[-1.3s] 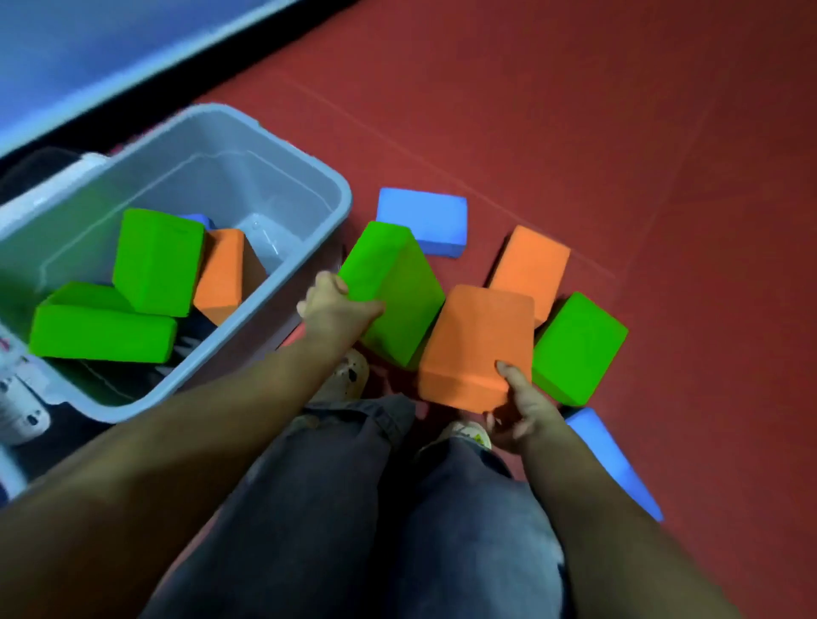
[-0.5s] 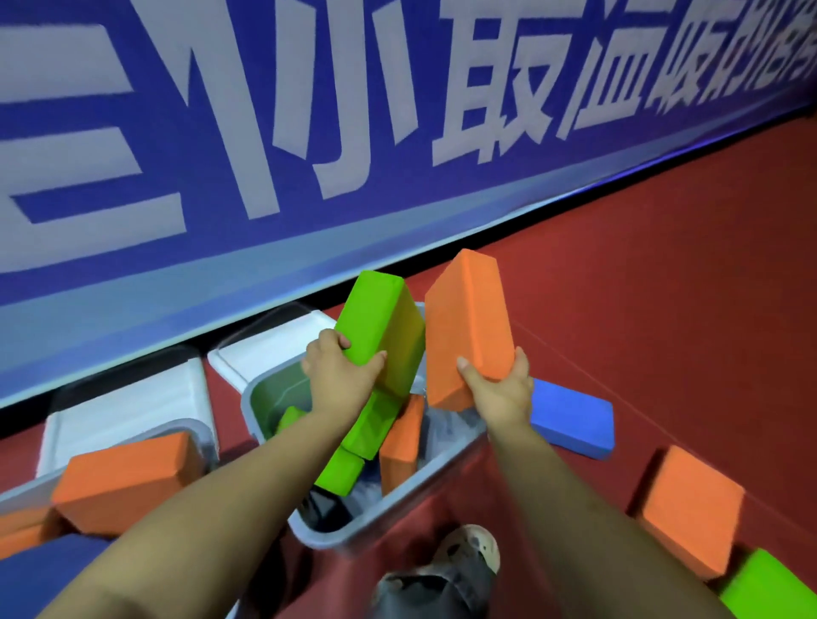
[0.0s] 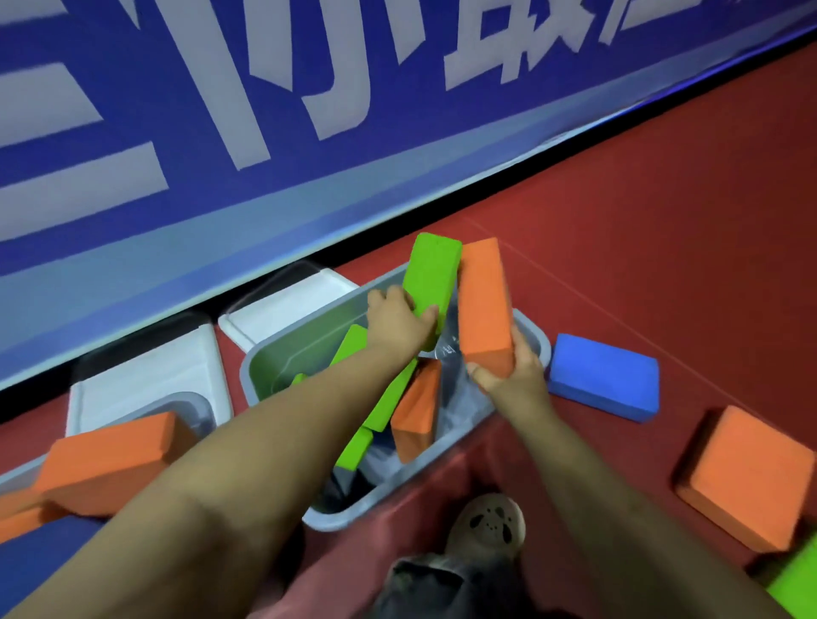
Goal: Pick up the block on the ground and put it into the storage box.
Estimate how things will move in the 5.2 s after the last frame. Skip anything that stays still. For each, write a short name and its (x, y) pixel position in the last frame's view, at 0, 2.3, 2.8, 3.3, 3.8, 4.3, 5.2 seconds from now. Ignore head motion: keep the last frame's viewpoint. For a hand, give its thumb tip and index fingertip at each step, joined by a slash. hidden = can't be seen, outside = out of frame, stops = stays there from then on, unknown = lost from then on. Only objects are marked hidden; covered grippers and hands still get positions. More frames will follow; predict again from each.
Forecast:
green foam block: (431, 281) hidden hidden (398, 295) stops
orange foam block: (485, 306) hidden (447, 328) stops
green foam block: (798, 581) hidden outside (740, 473) (313, 323) (287, 354) (312, 356)
blue foam block: hidden hidden hidden outside (508, 363) (358, 372) (379, 380)

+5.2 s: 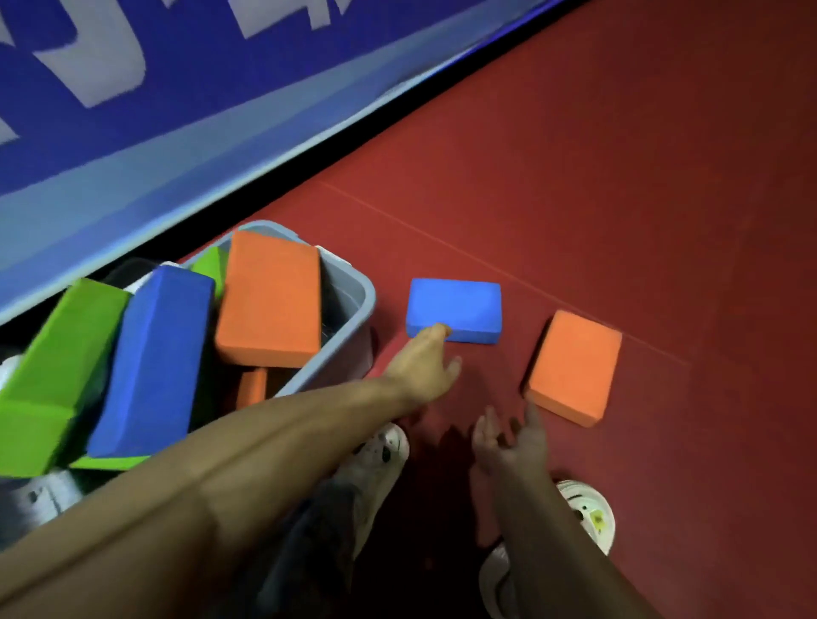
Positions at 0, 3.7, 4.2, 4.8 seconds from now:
blue foam block: (454, 309) (292, 304) (6, 173) (156, 330)
orange foam block: (574, 366) (402, 335) (218, 259) (278, 305)
left hand: (456, 360)/(443, 334) (247, 269)/(253, 223) outside (81, 433)/(63, 354)
right hand: (519, 396)/(507, 406) (355, 362)/(425, 334) (167, 349)/(203, 239) (221, 419)/(241, 323)

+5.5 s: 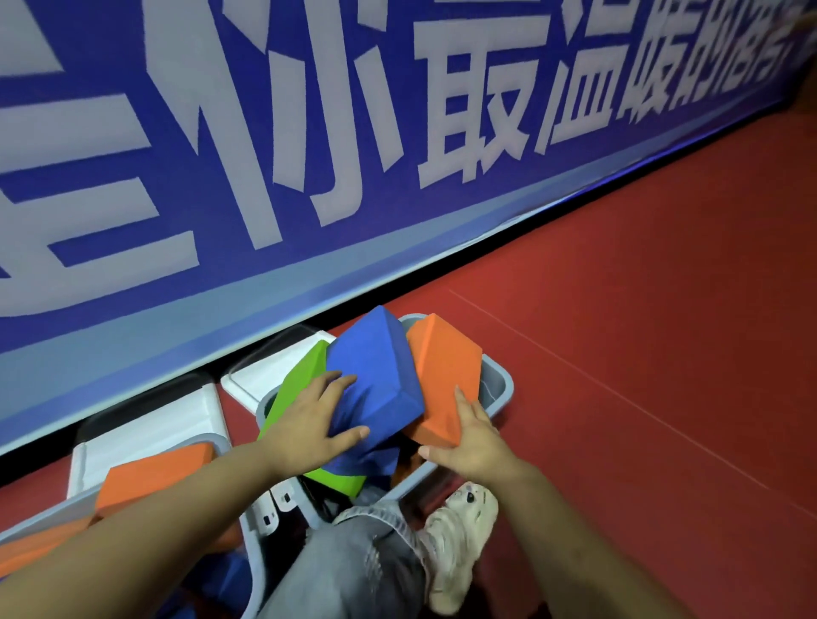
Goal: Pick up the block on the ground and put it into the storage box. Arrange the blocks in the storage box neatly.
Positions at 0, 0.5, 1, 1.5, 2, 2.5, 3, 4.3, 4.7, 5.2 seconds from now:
orange foam block: (444, 376) (371, 473) stops
gray plastic storage box: (147, 542) (147, 542) (147, 542) (147, 542) outside outside outside outside stops
left hand: (371, 430)/(352, 372) (264, 474)/(268, 388) (239, 481)/(232, 447) outside/(150, 615) outside outside outside outside outside outside
right hand: (419, 450)/(458, 380) (359, 437)/(417, 348) (244, 480)/(278, 416) outside/(193, 609) outside/(199, 608) (235, 586)/(216, 615) (265, 605)/outside outside/(79, 604) outside/(123, 578) outside/(154, 543)

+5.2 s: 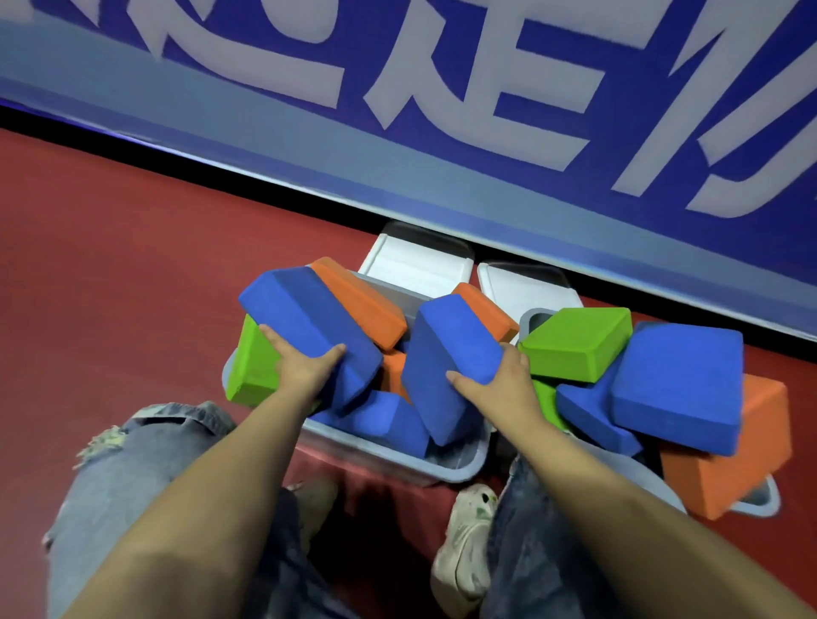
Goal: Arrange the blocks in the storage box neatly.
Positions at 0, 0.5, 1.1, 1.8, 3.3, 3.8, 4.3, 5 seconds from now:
blue foam block: (310, 332) (361, 374) (389, 349) (384, 357) (393, 319) (394, 295) (393, 274) (407, 282)
blue foam block: (451, 366) (460, 360) (471, 348) stops
green foam block: (255, 364) (255, 364) (255, 364) (255, 364) (245, 386) (246, 385) (258, 369) (258, 369)
orange foam block: (360, 303) (360, 303) (360, 303) (360, 303) (360, 303) (360, 303) (336, 315) (325, 273)
left hand: (344, 346)/(264, 329) (358, 317)/(321, 323) (311, 450)/(327, 431) (326, 477)/(325, 479) (262, 393)/(200, 354) (286, 362)/(296, 314) (311, 283)/(283, 291) (319, 279)/(278, 238)
right hand: (450, 374)/(494, 349) (448, 333)/(459, 308) (382, 380)/(400, 303) (393, 390)/(404, 309) (389, 354)/(418, 284) (393, 328)/(411, 261) (388, 304)/(411, 241) (397, 305)/(429, 245)

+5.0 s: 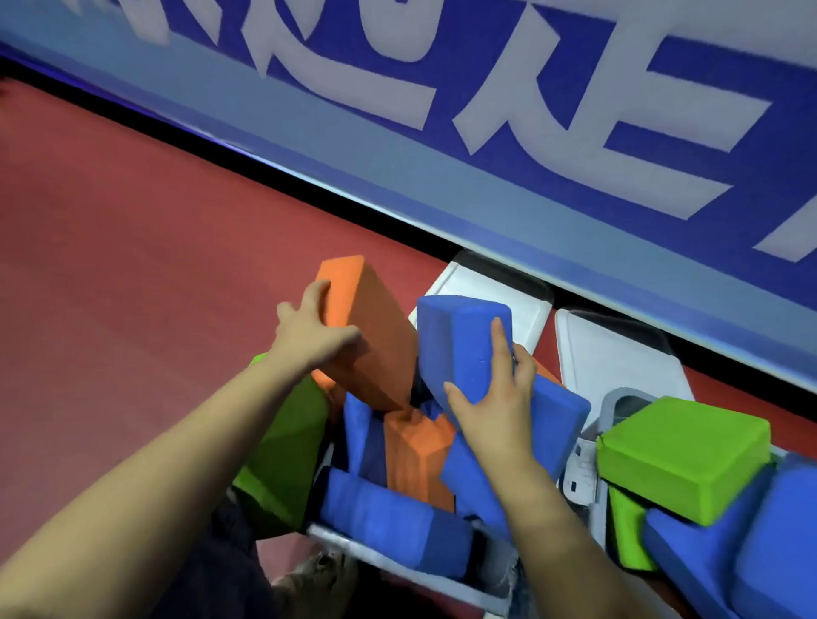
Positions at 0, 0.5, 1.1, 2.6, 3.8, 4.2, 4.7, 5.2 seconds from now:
blue foam block: (465, 351) (486, 382) (446, 403) (469, 368) (482, 336) (480, 339) (468, 339) (465, 342)
orange foam block: (368, 332) (350, 474) (324, 501) (374, 447) stops
blue foam block: (364, 437) (364, 437) (364, 437) (378, 397) (374, 378) (374, 385) (368, 373) (369, 381)
left hand: (362, 335)/(326, 281) (311, 392)/(293, 380) (292, 438)/(295, 426) (393, 409)/(348, 385) (374, 388)/(343, 358) (391, 389)/(344, 353) (363, 382)/(345, 343) (376, 413)/(336, 379)
right hand: (447, 384)/(498, 319) (478, 415)/(544, 352) (449, 434)/(499, 360) (457, 391)/(500, 341) (478, 352)/(517, 317) (478, 354)/(515, 320) (460, 357)/(494, 318) (457, 362)/(491, 321)

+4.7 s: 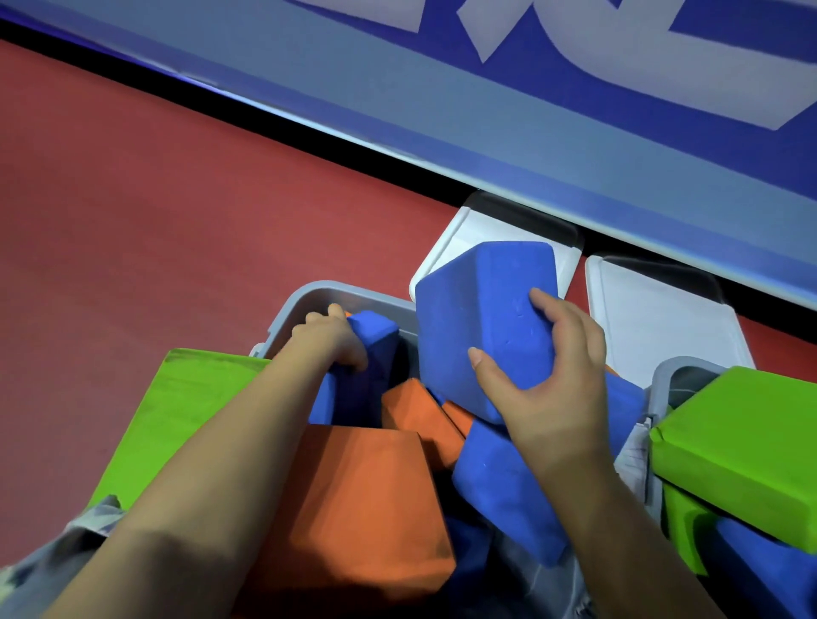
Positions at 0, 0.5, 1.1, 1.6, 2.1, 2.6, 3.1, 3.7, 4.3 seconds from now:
blue foam block: (486, 325) (482, 329) (479, 327) (461, 352) (466, 349) (462, 348) (462, 348) (465, 347) (467, 367)
orange foam block: (345, 513) (345, 513) (345, 513) (345, 513) (345, 513) (345, 513) (345, 513) (345, 513) (344, 487)
blue foam block: (363, 355) (367, 362) (364, 389) (361, 379) (361, 379) (365, 380) (365, 363) (369, 356) (368, 366)
orange foam block: (330, 341) (330, 341) (330, 341) (334, 341) (325, 336) (315, 350) stops
left hand: (355, 369)/(332, 320) (375, 402)/(326, 362) (387, 387)/(367, 374) (350, 362)/(314, 337) (340, 355)/(297, 329) (381, 363)/(362, 332) (382, 369)/(363, 324) (380, 357)/(359, 335) (371, 410)/(322, 408)
right hand: (476, 352)/(525, 293) (472, 359)/(519, 297) (474, 358)/(518, 296) (458, 378)/(497, 315) (463, 368)/(507, 311) (462, 366)/(505, 309) (461, 364)/(506, 308) (466, 361)/(510, 306) (468, 379)/(521, 316)

